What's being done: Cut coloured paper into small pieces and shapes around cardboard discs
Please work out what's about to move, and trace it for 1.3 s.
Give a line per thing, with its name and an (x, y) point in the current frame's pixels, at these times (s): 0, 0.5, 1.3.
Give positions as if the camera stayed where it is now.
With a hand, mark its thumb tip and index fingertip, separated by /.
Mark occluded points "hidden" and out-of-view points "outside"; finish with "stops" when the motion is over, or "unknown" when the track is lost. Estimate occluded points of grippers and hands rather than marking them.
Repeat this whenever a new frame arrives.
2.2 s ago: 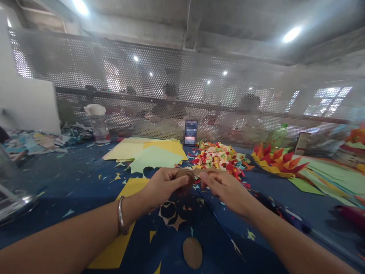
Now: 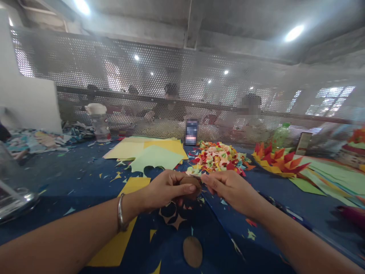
brown cardboard disc: (190, 187) (193, 208) (190, 210)
pale pink paper sheet: (200, 176) (198, 177) (181, 153)
left hand: (200, 189)/(194, 200) (196, 200)/(194, 204) (172, 160)/(169, 163)
right hand: (202, 176)/(216, 195) (206, 170)/(218, 188) (199, 184)/(218, 195)

